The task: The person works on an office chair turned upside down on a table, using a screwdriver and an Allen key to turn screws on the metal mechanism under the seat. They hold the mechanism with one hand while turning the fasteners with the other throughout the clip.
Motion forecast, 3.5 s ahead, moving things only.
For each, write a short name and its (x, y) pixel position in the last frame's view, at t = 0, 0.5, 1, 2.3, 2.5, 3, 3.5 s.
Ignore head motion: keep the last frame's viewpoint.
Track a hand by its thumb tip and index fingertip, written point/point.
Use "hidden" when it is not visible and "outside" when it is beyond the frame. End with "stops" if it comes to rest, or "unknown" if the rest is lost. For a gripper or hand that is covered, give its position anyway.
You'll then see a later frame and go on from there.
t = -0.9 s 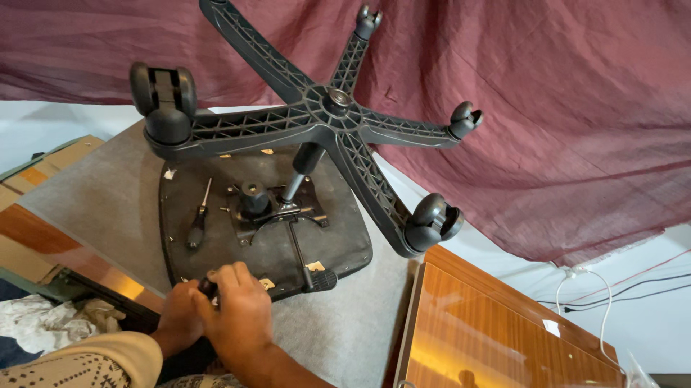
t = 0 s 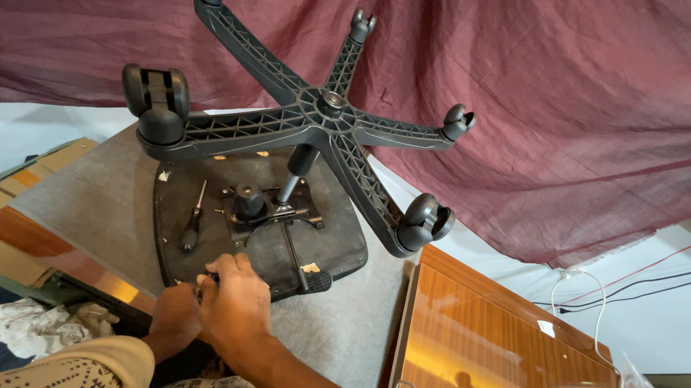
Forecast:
left hand: (208, 298)/(202, 301) (211, 298)/(205, 298) (207, 300)/(202, 291) (212, 301)/(214, 293) (207, 307)/(211, 301) stops
right hand: (204, 279)/(212, 273) (195, 279)/(202, 267) (186, 292)/(202, 277) (211, 293)/(215, 291) (194, 303)/(198, 302) (194, 314)/(202, 306) (200, 310)/(202, 305)

